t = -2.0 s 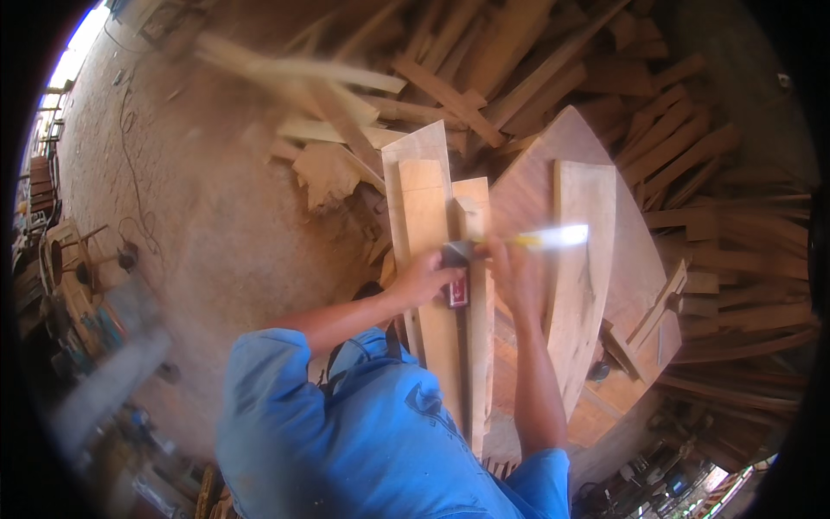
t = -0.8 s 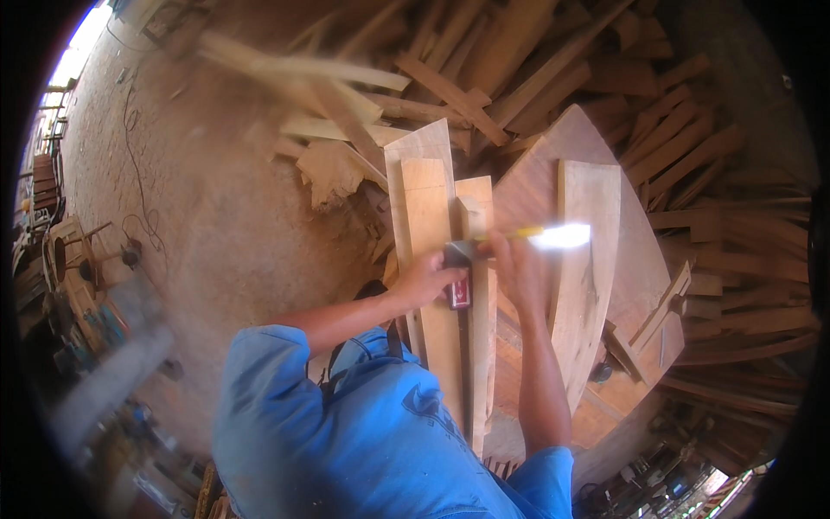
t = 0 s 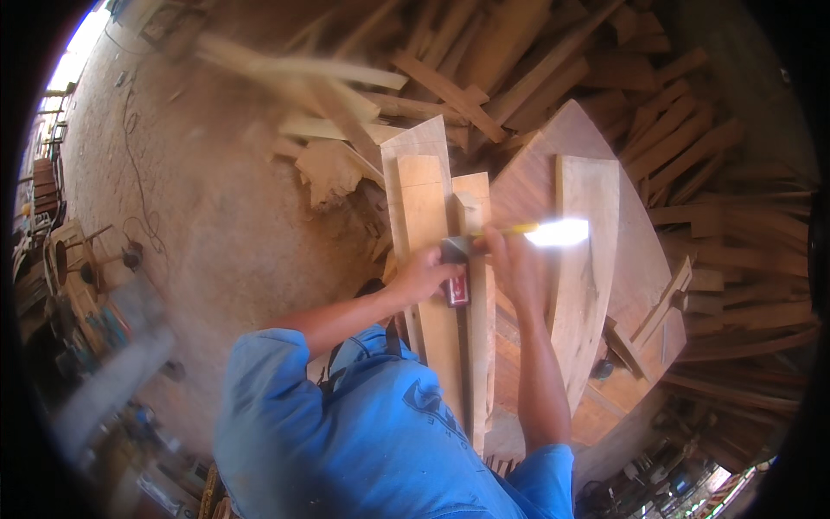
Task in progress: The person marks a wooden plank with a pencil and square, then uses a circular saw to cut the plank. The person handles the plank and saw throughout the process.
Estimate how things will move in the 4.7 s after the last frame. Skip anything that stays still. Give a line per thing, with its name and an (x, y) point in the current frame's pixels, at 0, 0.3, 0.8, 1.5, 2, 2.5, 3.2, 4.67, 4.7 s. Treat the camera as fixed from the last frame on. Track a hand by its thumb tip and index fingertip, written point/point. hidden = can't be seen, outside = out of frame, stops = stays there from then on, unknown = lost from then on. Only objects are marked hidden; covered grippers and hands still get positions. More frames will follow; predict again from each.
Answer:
metal try square with red-labeled handle: (480, 244) (480, 244) (479, 245) (479, 244) (491, 239) (438, 165) (430, 233) (402, 270) (402, 271)
yellow marking pen: (510, 231) (511, 230) (510, 228) (514, 228) (551, 279) (465, 380) (458, 391) (517, 312) (524, 314)
narrow wooden plank: (479, 317) (479, 317) (479, 317) (479, 317) (479, 317) (466, 310) (442, 316) (447, 326) (447, 326)
left hand: (463, 267)/(463, 263) (464, 266)/(464, 264) (464, 267)/(465, 264) (464, 267)/(464, 263) (463, 264)/(463, 259) (409, 205)/(408, 194) (401, 262)/(403, 251) (474, 316)/(480, 285) (474, 316)/(479, 286)
right hand: (491, 230)/(483, 241) (492, 228)/(481, 239) (491, 228)/(482, 240) (495, 228)/(488, 240) (535, 262)/(528, 260) (456, 372)/(474, 352) (448, 379)/(468, 366) (515, 289)/(503, 280) (523, 289)/(509, 281)

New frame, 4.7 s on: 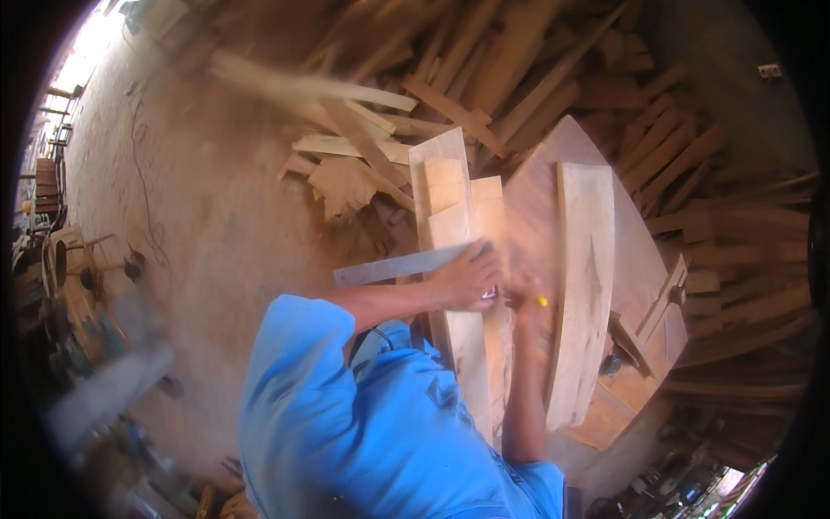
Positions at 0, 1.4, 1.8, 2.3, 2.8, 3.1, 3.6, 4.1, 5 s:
metal try square with red-labeled handle: (425, 262) (422, 253) (422, 254) (422, 255) (423, 254) (422, 254) (421, 255) (425, 251) (556, 424)
yellow marking pen: (537, 301) (510, 231) (488, 222) (480, 222) (474, 224) (470, 224) (478, 228) (503, 209) (545, 468)
left hand: (492, 302)/(496, 273) (494, 292)/(501, 266) (492, 293)/(502, 261) (492, 293)/(502, 264) (493, 292)/(501, 269) (493, 291)/(499, 271) (492, 295)/(494, 273) (493, 291)/(493, 273) (550, 426)/(567, 429)
right hand: (535, 276)/(521, 273) (492, 223)/(488, 228) (471, 218)/(469, 225) (465, 219)/(464, 226) (461, 223)/(462, 231) (458, 223)/(460, 231) (471, 229)/(472, 231) (498, 208)/(498, 207) (543, 459)/(552, 466)

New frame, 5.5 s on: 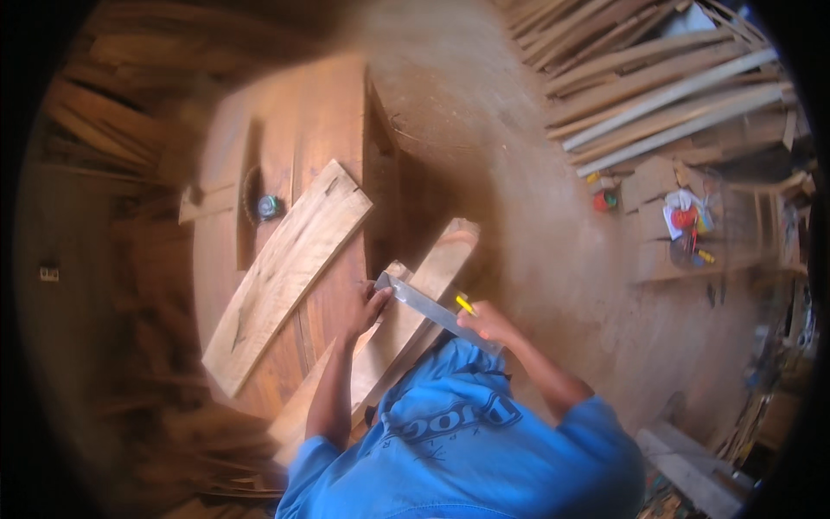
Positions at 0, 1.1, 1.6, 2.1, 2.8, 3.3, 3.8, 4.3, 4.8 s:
metal try square with red-labeled handle: (418, 300) (429, 302) (428, 301) (427, 299) (429, 298) (432, 297) (452, 269) (497, 207) (460, 211)
yellow marking pen: (466, 306) (500, 288) (491, 284) (476, 288) (456, 291) (477, 299) (502, 303) (539, 261) (509, 255)
narrow wooden plank: (402, 327) (402, 327) (402, 327) (402, 327) (402, 327) (402, 327) (391, 337) (333, 328) (353, 343)
left hand: (389, 288)/(387, 299) (412, 291)/(395, 281) (412, 292)/(394, 278) (414, 291)/(395, 281) (415, 290)/(395, 282) (416, 291)/(395, 277) (380, 361)/(350, 336) (325, 361)/(300, 333) (344, 370)/(318, 346)
right hand: (457, 319)/(462, 323) (492, 276)/(478, 279) (482, 275)/(473, 278) (457, 281)/(453, 282) (446, 294)/(444, 287) (465, 303)/(463, 299) (486, 296)/(485, 312) (518, 247)/(513, 257) (484, 245)/(483, 256)

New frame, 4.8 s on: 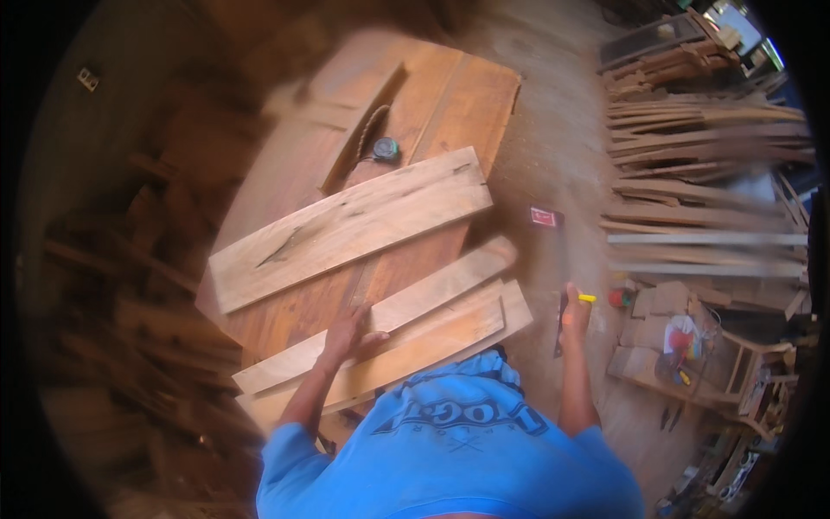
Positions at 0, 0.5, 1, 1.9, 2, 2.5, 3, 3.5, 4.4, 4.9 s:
metal try square with red-labeled handle: (564, 247) (518, 184) (506, 168) (515, 177) (512, 175) (510, 164) (556, 208) (469, 218) (474, 237) (480, 237)
yellow marking pen: (585, 297) (534, 230) (532, 223) (529, 209) (527, 208) (520, 199) (563, 263) (500, 268) (559, 237) (516, 236)
narrow wooden plank: (386, 315) (390, 333) (399, 326) stops
wide curved wooden plank with dark knot: (353, 226) (353, 226) (354, 233) (380, 277) (375, 276) (364, 261) (377, 259) (410, 238) (407, 246) (405, 249)
left hand: (386, 337)/(368, 302) (400, 352)/(382, 324) (224, 286)/(213, 286) (223, 321)/(220, 337) (218, 312)/(215, 328) (300, 235)/(302, 237) (454, 234)/(454, 220) (443, 211)/(429, 177) (455, 253)/(463, 221) (458, 251)/(468, 222)
right hand: (571, 281)/(562, 289) (511, 225)/(521, 231) (497, 196)/(505, 204) (517, 209)/(535, 216) (515, 206)/(534, 212) (507, 198)/(524, 203) (547, 251)/(560, 258) (480, 258)/(494, 262) (553, 228)/(544, 227) (505, 234)/(502, 224)

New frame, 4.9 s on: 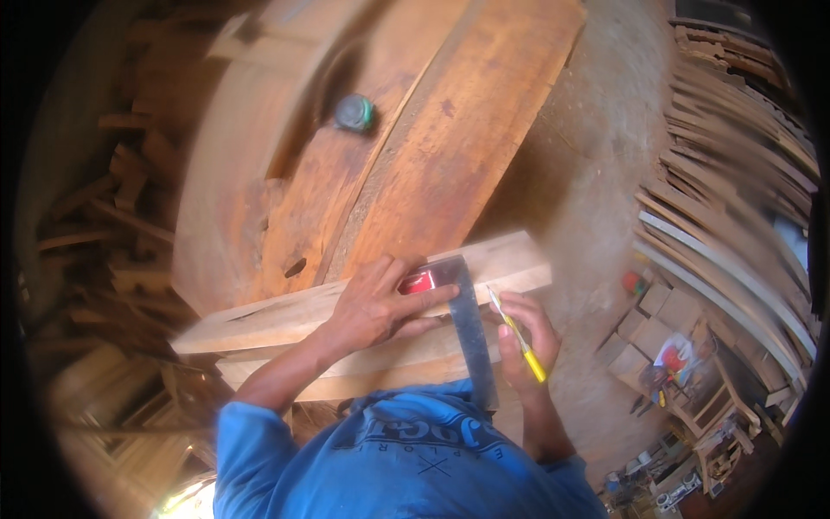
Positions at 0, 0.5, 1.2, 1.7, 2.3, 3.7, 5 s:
metal try square with red-labeled handle: (468, 315) (468, 318) (468, 321) (469, 322) (469, 322) (207, 324) (230, 366)
yellow marking pen: (517, 336) (514, 335) (515, 336) (515, 351) (532, 371) (266, 308) (223, 314)
wide curved wooden plank with dark knot: (367, 298) (366, 300) (363, 304) (366, 304) (357, 306) (242, 348) (240, 332)
left hand: (434, 324)/(456, 292) (435, 325)/(455, 294) (435, 325)/(457, 298) (436, 325)/(463, 301) (436, 319)/(459, 296) (226, 312)/(252, 308) (235, 327)/(217, 315)
right hand: (504, 327)/(505, 307) (501, 328)/(503, 306) (501, 329)/(503, 307) (502, 341)/(500, 324) (514, 345)/(513, 323) (250, 318)/(256, 310) (225, 325)/(227, 324)

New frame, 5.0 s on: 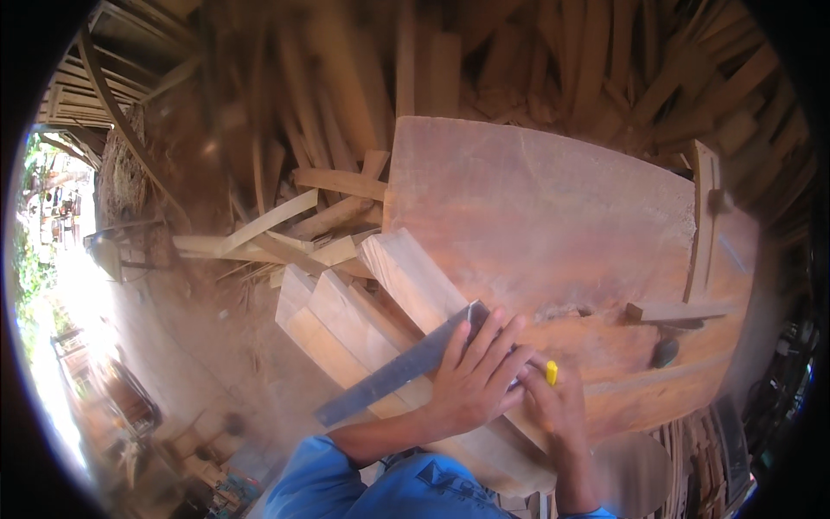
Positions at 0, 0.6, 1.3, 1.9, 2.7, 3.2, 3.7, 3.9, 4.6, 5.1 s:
metal try square with red-labeled handle: (415, 361) (417, 356) (416, 363) (415, 356) (413, 358) (413, 356) (697, 358) (675, 472) outside outside
yellow marking pen: (549, 372) (549, 372) (550, 375) (532, 304) (459, 294) (471, 287) (713, 446) outside outside outside
wide curved wooden plank with dark knot: (475, 350) (475, 349) (473, 356) (476, 352) (478, 352) (474, 352) (503, 365) (524, 388) (532, 468) (499, 430)
left hand: (522, 379)/(524, 346) (523, 376)/(523, 347) (522, 374)/(523, 355) (522, 366)/(522, 345) (524, 374)/(526, 348) (523, 374)/(524, 359) (547, 454)/(565, 436) (543, 432)/(559, 413) (516, 473)/(536, 444) (487, 421)/(500, 397)
right hand: (523, 370)/(511, 358) (521, 370)/(511, 354) (535, 368)/(521, 354) (510, 311)/(502, 308) (448, 311)/(451, 308) (477, 292)/(486, 298) (706, 432)/(694, 428) outside outside outside

